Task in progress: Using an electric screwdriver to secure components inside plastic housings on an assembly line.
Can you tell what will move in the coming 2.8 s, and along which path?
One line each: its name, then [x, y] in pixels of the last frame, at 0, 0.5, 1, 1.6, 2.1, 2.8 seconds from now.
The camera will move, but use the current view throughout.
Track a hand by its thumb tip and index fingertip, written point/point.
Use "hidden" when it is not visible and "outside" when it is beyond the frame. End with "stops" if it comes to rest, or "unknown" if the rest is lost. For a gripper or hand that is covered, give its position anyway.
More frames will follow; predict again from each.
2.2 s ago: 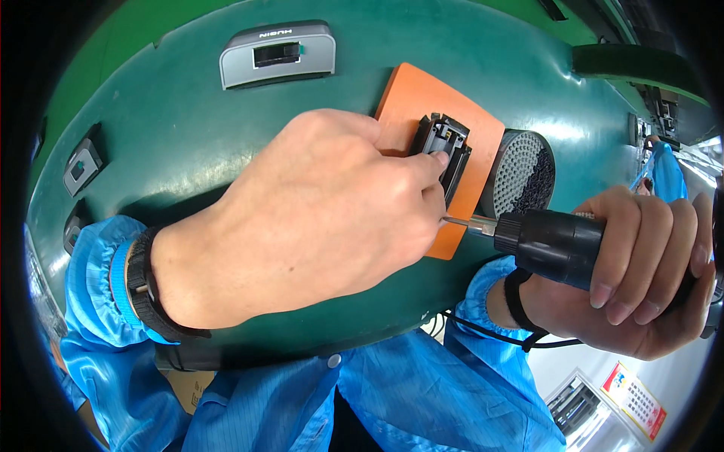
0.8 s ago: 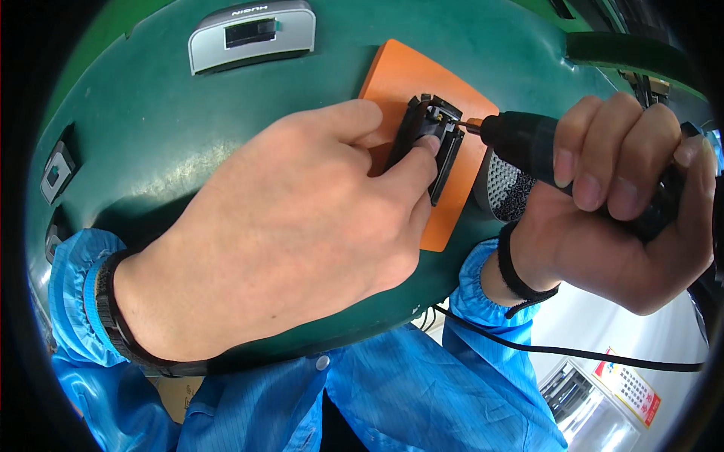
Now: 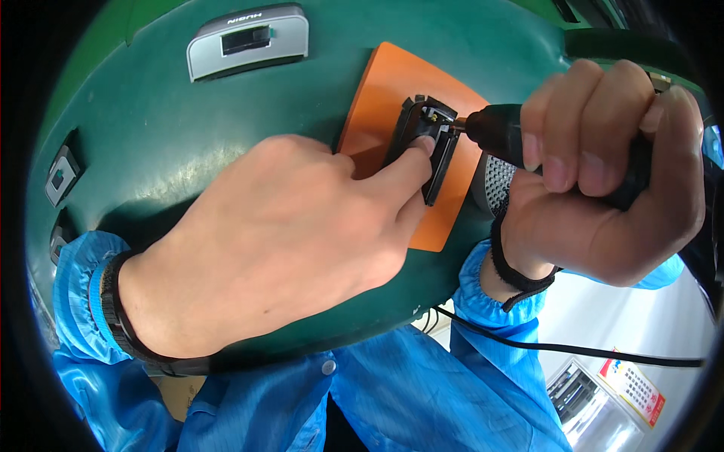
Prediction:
black electric screwdriver: [537, 141] [579, 178] [581, 184] [592, 242] [529, 235] [534, 233]
black and silver plastic housing: [423, 147] [396, 150] [409, 156] [434, 161] [435, 150] [439, 156]
left hand: [337, 230]/[380, 184] [332, 237]/[384, 162] [351, 250]/[389, 163] [323, 232]/[395, 177] [334, 220]/[405, 168] [346, 221]/[417, 174]
right hand: [689, 139]/[649, 118] [671, 192]/[654, 184] [668, 191]/[648, 185] [694, 282]/[675, 271] [680, 299]/[653, 278] [670, 307]/[658, 280]

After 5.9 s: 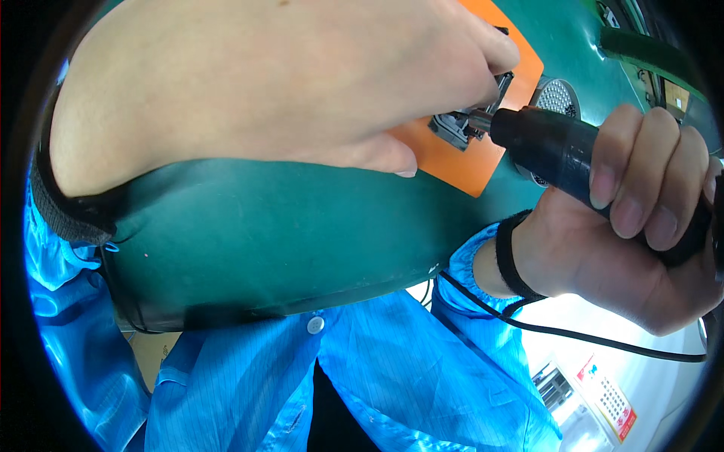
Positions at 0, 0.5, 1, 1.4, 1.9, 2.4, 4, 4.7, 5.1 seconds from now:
black electric screwdriver: hidden hidden [640, 201] [634, 191] [624, 186] [628, 184] [619, 119] [611, 69] [669, 235]
black and silver plastic housing: hidden hidden [486, 84] [472, 98] [466, 89] [468, 92] [481, 94] [473, 81] [505, 98]

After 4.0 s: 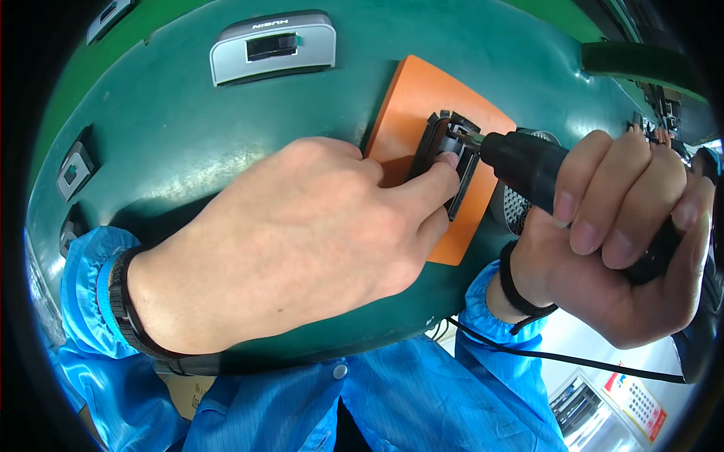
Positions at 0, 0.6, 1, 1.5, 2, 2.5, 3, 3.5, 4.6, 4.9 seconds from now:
black electric screwdriver: [560, 181] [540, 142] [650, 257] [625, 298] [538, 360] [528, 338] [501, 414] outside [455, 420] outside
black and silver plastic housing: [445, 162] [435, 152] [454, 177] outside outside hidden hidden hidden hidden hidden
round perforated screw tray: [520, 192] [520, 192] [520, 192] [520, 192] [520, 192] [520, 192] [520, 192] [527, 196] [524, 233] [524, 233]
left hand: [362, 221]/[398, 192] [355, 222]/[380, 191] [379, 203]/[405, 170] [616, 409]/[578, 356] outside/[459, 406] unknown
right hand: [707, 228]/[680, 197] [695, 153]/[659, 168] [698, 265]/[691, 263] [558, 339]/[584, 204] [401, 407]/[465, 311] [486, 353]/[541, 221] [411, 432]/[422, 414] outside [390, 422]/[399, 404] outside

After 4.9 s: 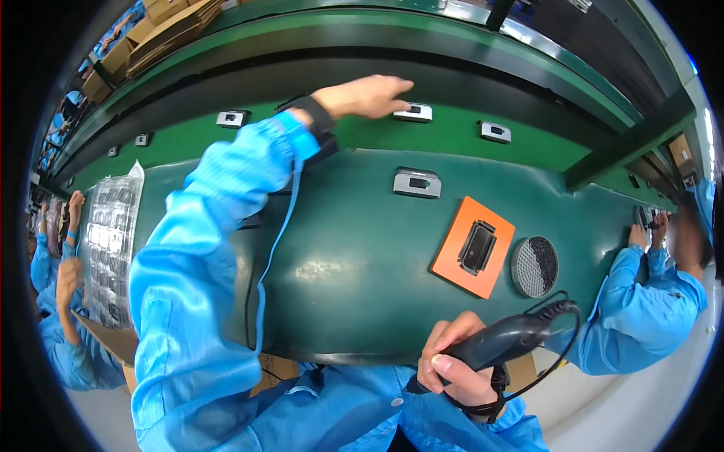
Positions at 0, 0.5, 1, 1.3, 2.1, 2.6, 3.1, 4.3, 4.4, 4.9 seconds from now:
black electric screwdriver: [489, 347] [533, 340] [570, 331] [588, 326] [593, 305] [564, 291] [566, 275] [543, 263] [541, 262] [533, 256]
black and silver plastic housing: [414, 112] [450, 131] [478, 302] [471, 297] [492, 279] [471, 283] [473, 278] [489, 275] stops
left hand: [401, 109]/[404, 92] [448, 143]/[454, 125] [467, 318]/[475, 293] [459, 313]/[463, 295] [452, 284]/[467, 274] [451, 323]/[462, 292] [454, 314]/[462, 284] [449, 305]/[470, 291] stops
right hand: [437, 362]/[448, 342] [587, 256]/[583, 230] [528, 317]/[531, 301] [603, 322]/[599, 316] [629, 319]/[625, 310] [615, 285]/[605, 279] [612, 262]/[599, 260] [598, 244]/[580, 245] [593, 241]/[575, 243] [583, 233]/[560, 231]

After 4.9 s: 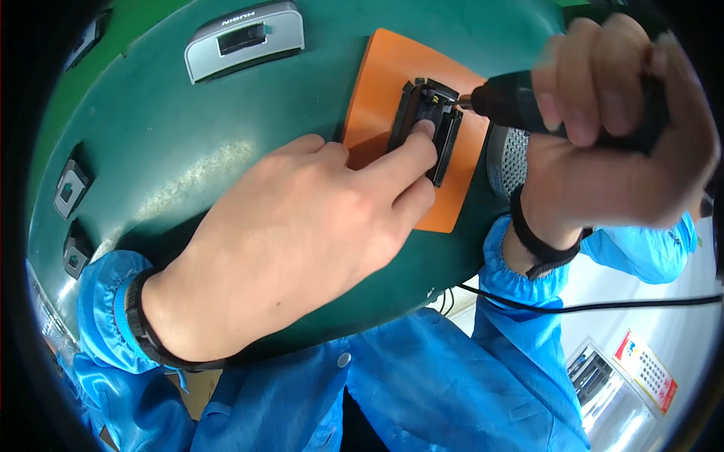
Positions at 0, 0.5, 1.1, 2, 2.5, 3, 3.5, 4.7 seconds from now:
black electric screwdriver: [549, 104] [637, 198] [603, 164] [559, 241] [541, 234] [533, 247] [620, 240] [607, 203]
black and silver plastic housing: [428, 131] [417, 144] [421, 139] [442, 155] [449, 156] [451, 153] [457, 145] [437, 143]
left hand: [353, 207]/[389, 174] [350, 233]/[402, 169] [373, 231]/[409, 163] [356, 238]/[412, 177] [377, 232]/[444, 170] [365, 234]/[419, 170] [366, 223]/[432, 165] [355, 228]/[417, 158]
right hand: [691, 99]/[643, 62] [702, 211]/[692, 193] [677, 172]/[660, 161] [697, 262]/[671, 268] [683, 257]/[656, 255] [667, 268]/[643, 282] [697, 277]/[689, 266] [668, 206]/[652, 209]

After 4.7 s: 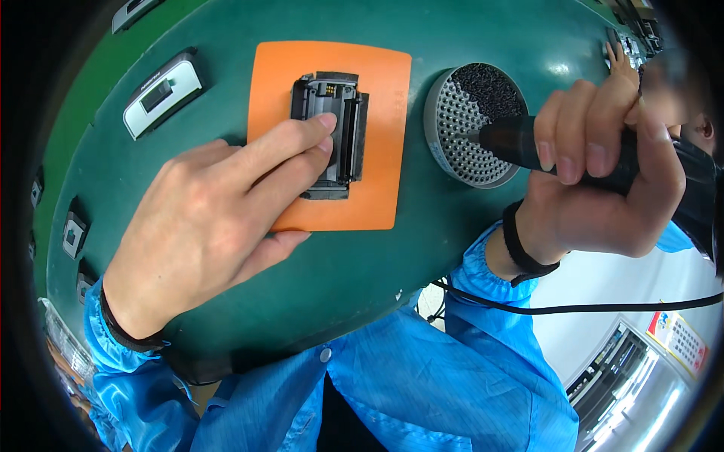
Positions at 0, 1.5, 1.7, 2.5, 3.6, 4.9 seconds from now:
black electric screwdriver: [560, 149] hidden [380, 53] [545, 246] [495, 244] [334, 88]
left hand: [266, 235]/[302, 155] [277, 229]/[305, 172] [279, 227]/[306, 172] [328, 245]/[308, 177] [307, 210]/[307, 176] [304, 216]/[306, 168]

